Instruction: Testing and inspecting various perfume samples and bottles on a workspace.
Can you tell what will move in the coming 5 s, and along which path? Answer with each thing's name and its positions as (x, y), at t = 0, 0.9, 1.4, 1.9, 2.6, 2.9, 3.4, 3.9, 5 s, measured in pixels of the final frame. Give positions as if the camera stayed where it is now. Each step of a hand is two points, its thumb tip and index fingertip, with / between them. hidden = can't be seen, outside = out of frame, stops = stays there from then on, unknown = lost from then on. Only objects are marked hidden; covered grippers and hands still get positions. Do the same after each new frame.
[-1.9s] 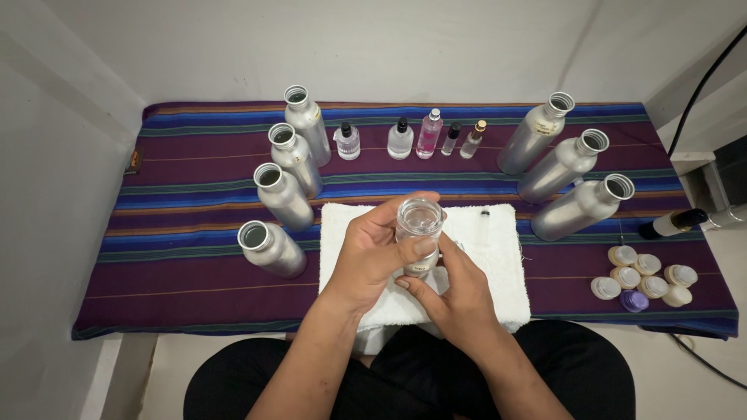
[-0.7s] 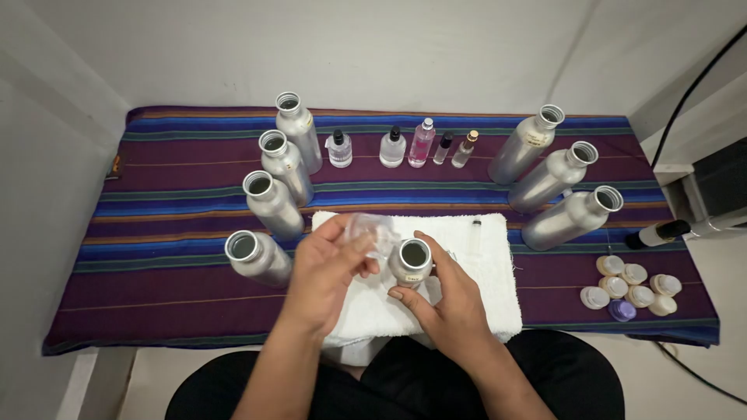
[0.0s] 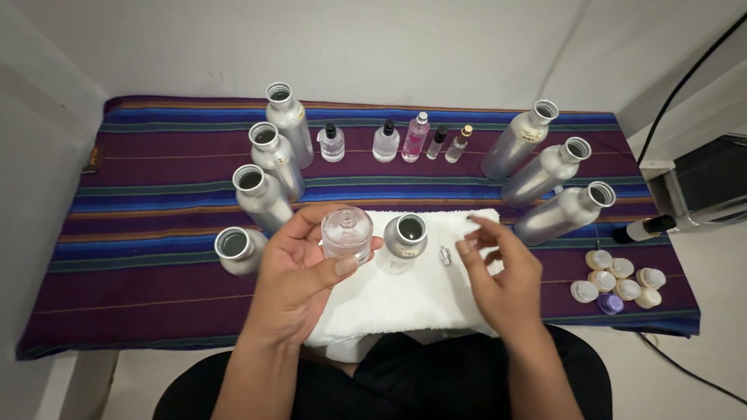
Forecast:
clear round glass perfume bottle: (347, 236) (391, 270) (414, 295) (415, 295) (407, 306) (339, 212) (363, 187) (358, 155) (356, 140)
silver spray pump: (445, 255) (483, 271) (452, 294) (452, 290) (449, 307) (340, 197) (364, 172) (360, 141) (356, 125)
clear cylindrical glass perfume bottle: (385, 145) (385, 145) (385, 145) (385, 145) (385, 145) (385, 145) (385, 145) (385, 145) (385, 170)
black spray pump: (389, 126) (389, 126) (389, 126) (389, 126) (389, 126) (389, 126) (389, 126) (389, 126) (382, 154)
left hand: (357, 264)/(343, 219) (410, 303)/(396, 240) (428, 324)/(426, 265) (430, 325)/(428, 268) (421, 337)/(410, 261) (365, 227)/(336, 182) (382, 199)/(357, 180) (375, 191)/(367, 170) (400, 181)/(376, 151)
right hand: (461, 246)/(469, 221) (483, 282)/(493, 260) (454, 304)/(453, 282) (453, 315)/(457, 269) (461, 319)/(466, 282) (483, 262)/(509, 215) (464, 259)/(492, 212) (454, 261)/(473, 217) (449, 262)/(461, 222)

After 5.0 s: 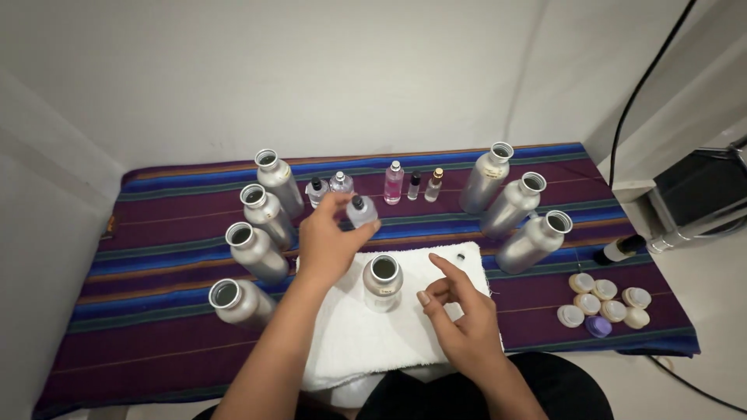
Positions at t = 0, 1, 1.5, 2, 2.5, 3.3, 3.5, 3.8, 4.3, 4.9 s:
clear cylindrical glass perfume bottle: (363, 215) (350, 283) (347, 284) (348, 281) (333, 272) (346, 262) (348, 249) (360, 231) (371, 228) (373, 227)
black spray pump: (357, 202) (352, 259) (337, 261) (426, 250) (424, 260) (421, 273) stops
left hand: (376, 223)/(354, 199) (359, 292)/(366, 261) (357, 298)/(358, 256) (363, 300)/(357, 255) (351, 291)/(341, 250) (366, 276)/(339, 245) (371, 258)/(351, 211) (388, 236)/(367, 199) (388, 223)/(387, 208) (391, 222)/(389, 207)
right hand: (424, 296)/(432, 257) (349, 268)/(339, 259) (346, 274)/(338, 246) (432, 247)/(430, 237) (418, 271)/(421, 263) (372, 304)/(395, 256) (370, 305)/(394, 256) (370, 305)/(393, 257) (370, 303)/(390, 259) (367, 301)/(385, 266)

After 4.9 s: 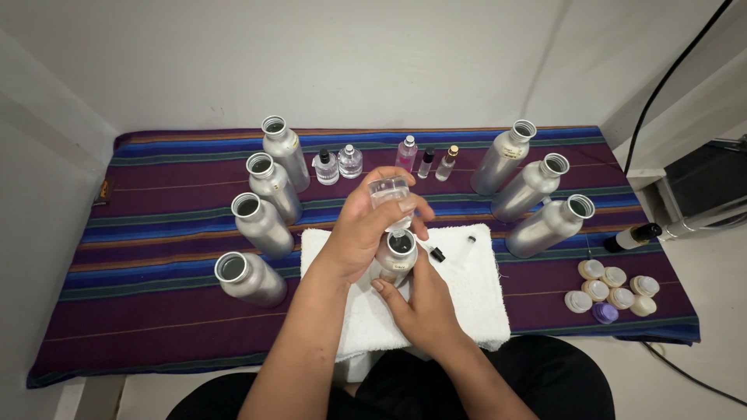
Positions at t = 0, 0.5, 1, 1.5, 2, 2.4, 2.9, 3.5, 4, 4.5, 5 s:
clear cylindrical glass perfume bottle: (392, 204) (394, 205) (394, 204) (395, 204) (394, 205) (394, 207) (394, 205) (396, 203) (396, 204) (396, 205) (411, 227)
left hand: (412, 200)/(408, 184) (413, 201)/(410, 186) (415, 200)/(412, 186) (417, 202)/(412, 189) (417, 202)/(413, 185) (415, 210)/(414, 189) (416, 214)/(417, 190) (417, 219)/(420, 189) (419, 222)/(421, 189) (420, 223)/(422, 190) (442, 255)/(433, 200)

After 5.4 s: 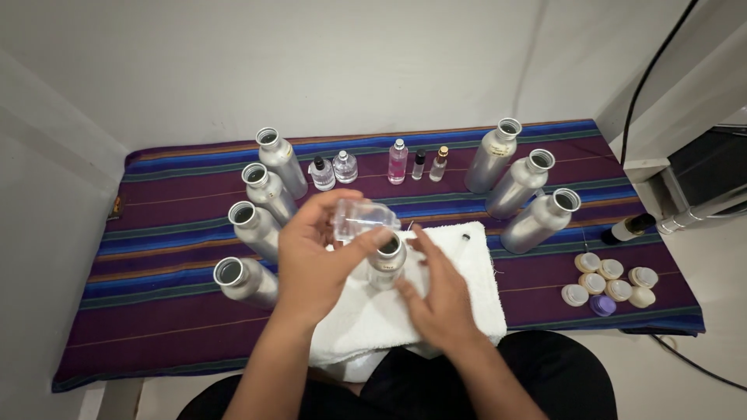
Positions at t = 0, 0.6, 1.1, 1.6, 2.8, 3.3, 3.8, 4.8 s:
clear cylindrical glass perfume bottle: (364, 220) (342, 285) (356, 294) (367, 306) (365, 316) (345, 209) (366, 205) (365, 169)
black spray pump: (433, 249) (443, 244) (434, 274) (408, 297) (410, 306) (345, 196) (367, 191) (366, 153)
left hand: (386, 233)/(361, 199) (358, 305)/(328, 274) (379, 320)/(347, 284) (392, 328)/(371, 294) (392, 339)/(375, 293) (362, 219)/(344, 187) (374, 221)/(368, 226) (355, 231)/(368, 238)
right hand: (393, 277)/(418, 227) (448, 248)/(439, 236) (440, 277)/(431, 261) (408, 310)/(402, 287) (414, 314)/(407, 295) (470, 244)/(470, 225) (459, 246)/(457, 231) (383, 279)/(404, 223)

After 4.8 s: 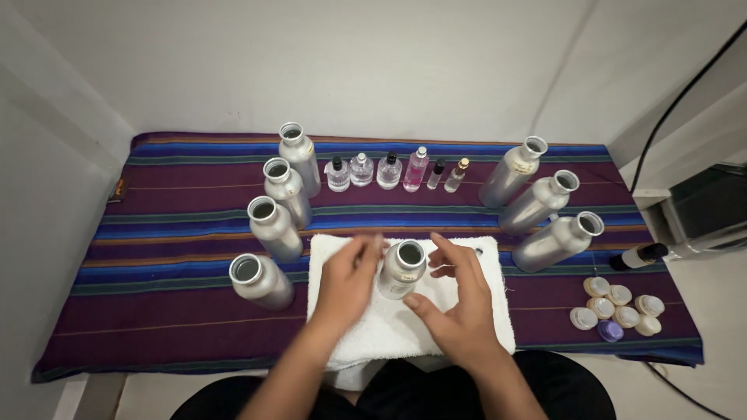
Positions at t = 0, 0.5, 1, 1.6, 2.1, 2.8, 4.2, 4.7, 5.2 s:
aluminium bottle with small label: (402, 270) (455, 276) (572, 298) (585, 289) stops
open aluminium bottle: (557, 243) (557, 243) (557, 243) (557, 243) (552, 255) (409, 283) (428, 283) stops
pink perfume bottle: (416, 171) (416, 171) (416, 171) (416, 171) (416, 171) (416, 171) (416, 247) (417, 271) (413, 279)
silver and white spray pump with long tube: (421, 152) (421, 152) (421, 152) (421, 152) (421, 152) (421, 152) (470, 242) (453, 254) (448, 262)
left hand: (378, 239)/(388, 246) (400, 282)/(396, 267) (412, 296)/(405, 272) (405, 291)/(397, 266) (404, 289)/(397, 266) (419, 306)/(407, 264) (401, 264)/(378, 212) (387, 257)/(413, 278) (380, 264)/(408, 285)
right hand: (409, 291)/(433, 236) (469, 277)/(478, 255) (598, 289)/(618, 277) (588, 253)/(613, 223) (570, 247)/(585, 221) (418, 287)/(421, 243) (467, 248)/(466, 233) (452, 273)/(456, 231) (453, 270)/(448, 255)

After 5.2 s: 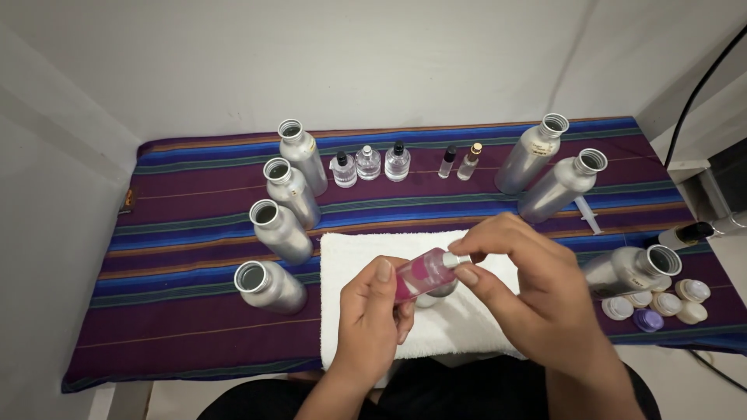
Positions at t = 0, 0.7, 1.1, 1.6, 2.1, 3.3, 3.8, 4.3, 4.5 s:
pink perfume bottle: (423, 275) (412, 275) (396, 279) (396, 276) (385, 273) (405, 229) (412, 235) (409, 232) (405, 230)
silver and white spray pump with long tube: (456, 259) (521, 238) (486, 232) (465, 255) stops
left hand: (385, 263)/(417, 283) (375, 263)/(411, 281) (363, 270)/(395, 288) (367, 269)/(392, 283) (386, 264)/(377, 255) (424, 212)/(414, 214) (433, 216)/(426, 222) (430, 215)/(419, 218) (427, 213)/(416, 215)
right hand: (462, 268)/(456, 252) (531, 234)/(529, 218) (481, 235)/(494, 231) (467, 291)/(443, 241) (416, 301)/(421, 248) (538, 314)/(507, 299) unknown

